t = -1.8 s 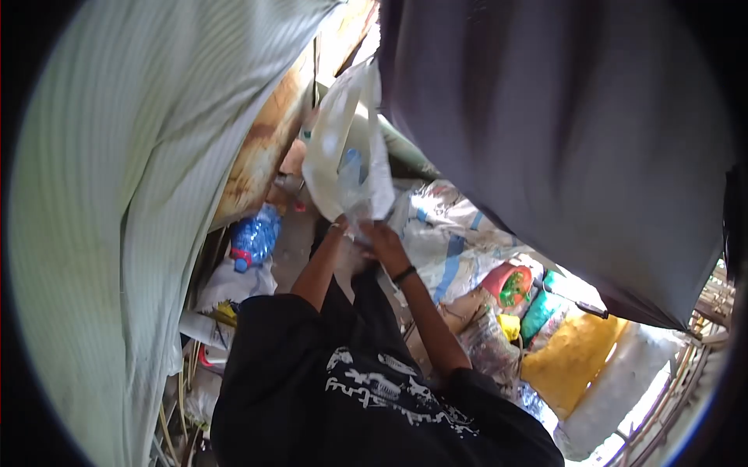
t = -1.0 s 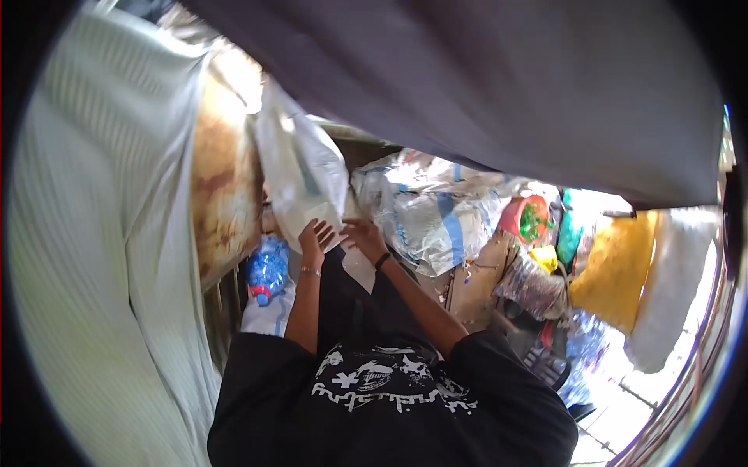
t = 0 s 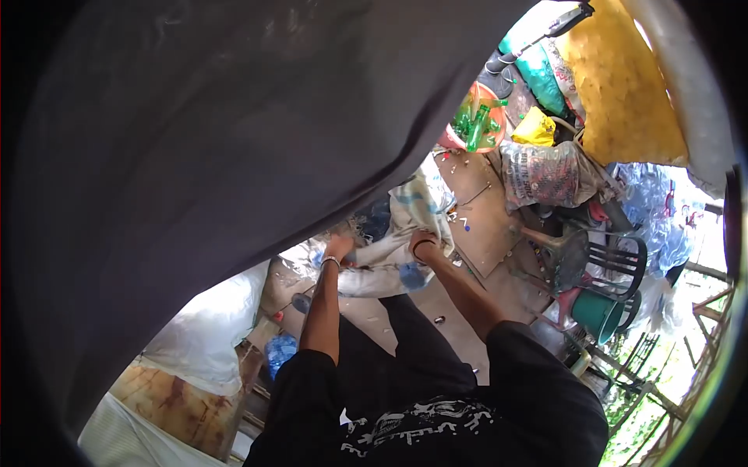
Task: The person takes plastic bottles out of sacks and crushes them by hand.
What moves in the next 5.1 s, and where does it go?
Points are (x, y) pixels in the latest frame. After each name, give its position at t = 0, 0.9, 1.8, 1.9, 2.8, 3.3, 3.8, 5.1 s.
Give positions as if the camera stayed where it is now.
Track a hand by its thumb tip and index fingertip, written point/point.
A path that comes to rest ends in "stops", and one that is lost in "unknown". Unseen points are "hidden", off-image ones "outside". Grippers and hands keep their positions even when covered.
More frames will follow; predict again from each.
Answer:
white woven sack with blue stripes: (380, 239) (364, 250) (376, 207) stops
large clear plastic bottle: hidden hidden (308, 410) (315, 412) (421, 428) (387, 449) (305, 459) outside
left hand: (350, 243)/(349, 243) (364, 286)/(368, 293) (312, 439)/(311, 412) (313, 434)/(310, 410) (428, 403)/(426, 392) (368, 443)/(357, 417) (300, 456)/(286, 435) outside
right hand: (414, 245)/(419, 239) (359, 240)/(365, 240) (330, 439)/(324, 419) (330, 436)/(326, 420) (450, 428)/(437, 404) (394, 453)/(375, 430) outside/(319, 460) outside/(249, 464)

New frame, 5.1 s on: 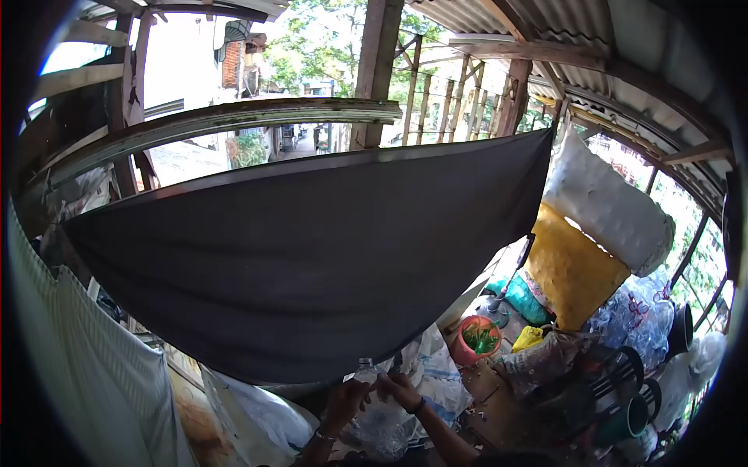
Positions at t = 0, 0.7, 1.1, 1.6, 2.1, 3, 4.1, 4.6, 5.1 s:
large clear plastic bottle: (376, 409) (422, 380) (453, 359) (472, 347) (476, 346) (412, 371) (347, 405) (362, 408) (356, 418)
left hand: (364, 385)/(367, 392) (414, 380)/(414, 386) (445, 373)/(440, 381) (474, 357)/(475, 364) (472, 357)/(473, 371) (394, 365)/(407, 380) (305, 381)/(319, 391) (320, 378)/(358, 366) (320, 386)/(353, 385)
right hand: (381, 375)/(373, 386) (437, 377)/(425, 395) (473, 371)/(462, 386) (485, 366)/(488, 363) (494, 347)/(480, 364) (424, 357)/(416, 376) (365, 426)/(366, 419) (377, 418)/(362, 421) (372, 428)/(351, 441)

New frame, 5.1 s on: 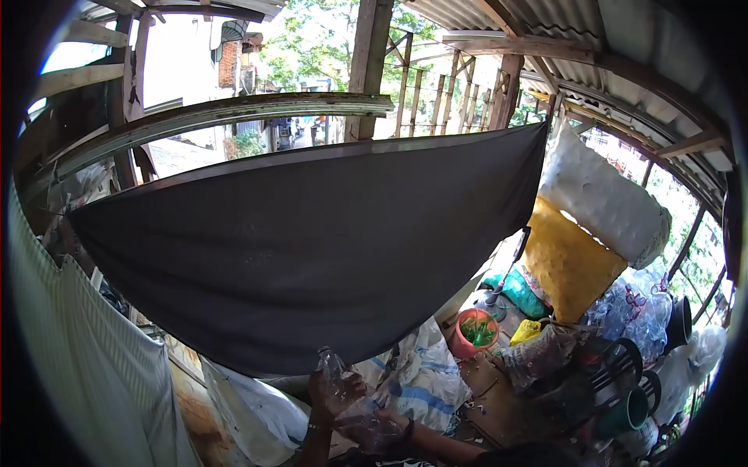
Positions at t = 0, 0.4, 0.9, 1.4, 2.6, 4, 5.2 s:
large clear plastic bottle: (353, 403) (362, 414) (358, 425) (387, 418) (433, 387) (450, 353) (388, 373)
left hand: (317, 370)/(350, 369) (357, 388)/(359, 392) (353, 410)/(347, 396) (373, 410)/(377, 393) (424, 383)/(426, 370) (439, 354)/(447, 335) (378, 386)/(392, 388)
right hand: (368, 414)/(348, 428) (362, 433)/(363, 420) (369, 446)/(366, 437) (371, 437)/(365, 427) (443, 392)/(439, 377) (460, 345)/(455, 364) (395, 350)/(392, 349)

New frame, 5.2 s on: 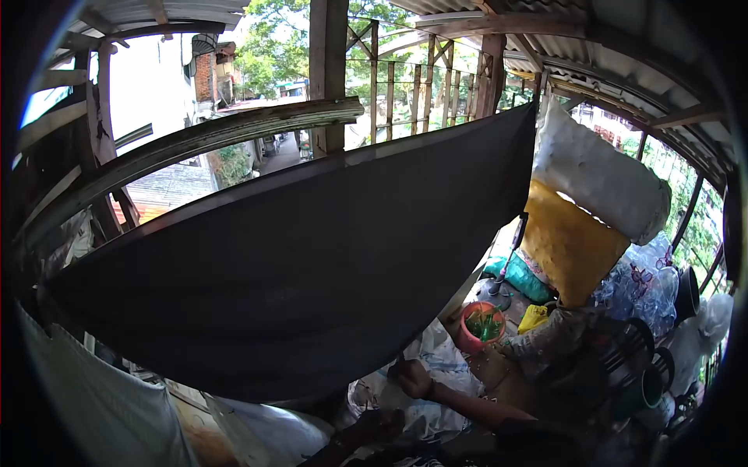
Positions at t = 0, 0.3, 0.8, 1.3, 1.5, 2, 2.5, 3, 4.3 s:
large clear plastic bottle: (392, 399) (388, 400) (431, 369) (441, 354) (457, 337) (463, 369) (465, 378) (460, 375) (400, 414)
left hand: (383, 411)/(398, 411) (391, 417)/(395, 422) (425, 395)/(435, 396) (458, 390)/(449, 365) (464, 363)/(448, 336) (463, 372)/(462, 358) (459, 386)/(455, 377) (453, 366)/(447, 355) (391, 428)/(384, 417)
right hand: (396, 379)/(393, 376) (399, 374)/(390, 373) (431, 342)/(426, 338) (440, 373)/(430, 366) (467, 349)/(452, 354) (470, 364)/(474, 390) (475, 369)/(471, 362) (479, 360)/(469, 373) (421, 389)/(415, 389)

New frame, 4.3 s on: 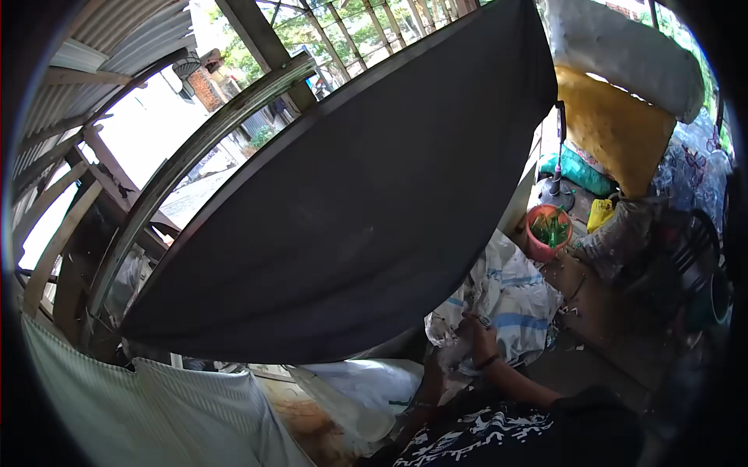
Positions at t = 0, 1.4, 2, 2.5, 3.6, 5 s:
large clear plastic bottle: (458, 347) (524, 283) (499, 286) (470, 306) (430, 349) (526, 290)
left hand: (455, 361)/(447, 351) (517, 287)/(521, 287) (507, 304)/(497, 296) (472, 319)/(453, 300) (433, 344)/(437, 336) (534, 297)/(515, 283)
right hand: (471, 317)/(467, 317) (519, 271)/(520, 267) (506, 256)/(505, 257) (487, 281)/(484, 286) (415, 345)/(420, 343) (530, 260)/(526, 264)

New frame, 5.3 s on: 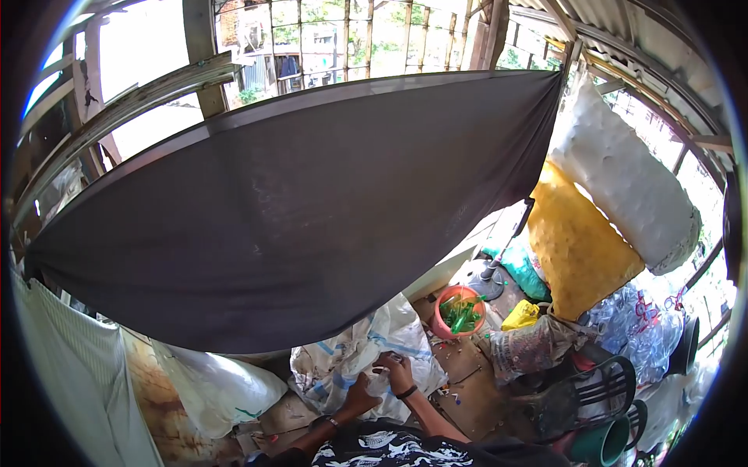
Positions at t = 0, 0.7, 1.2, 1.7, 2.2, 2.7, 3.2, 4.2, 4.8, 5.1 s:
white woven sack with blue stripes: (368, 354) (368, 354) (368, 354) (368, 354) (368, 354) (368, 354) (372, 368) (377, 378) (377, 358) (377, 358)
large clear plastic bottle: (376, 382) (306, 382) (216, 404) (189, 392) hidden hidden hidden hidden hidden hidden
small bluish plastic bottle: hidden hidden hidden hidden hidden hidden hidden (359, 360) (353, 376) (308, 389)
left hand: (379, 397)/(368, 380) (312, 406)/(310, 386) (214, 414)/(224, 405) (188, 411)/(194, 409) (231, 407)/(234, 404) (255, 384)/(257, 380) (339, 348)/(340, 348) (350, 363)/(348, 358) (348, 360)/(349, 361) (299, 368)/(305, 371)
right hand: (384, 358)/(381, 359) (310, 358)/(309, 361) (211, 387)/(211, 383) (181, 395)/(186, 389) (216, 395)/(217, 389) (334, 383)/(334, 383) (340, 353)/(339, 353) (381, 361)/(385, 364) (357, 389)/(366, 376) (319, 410)/(326, 393)

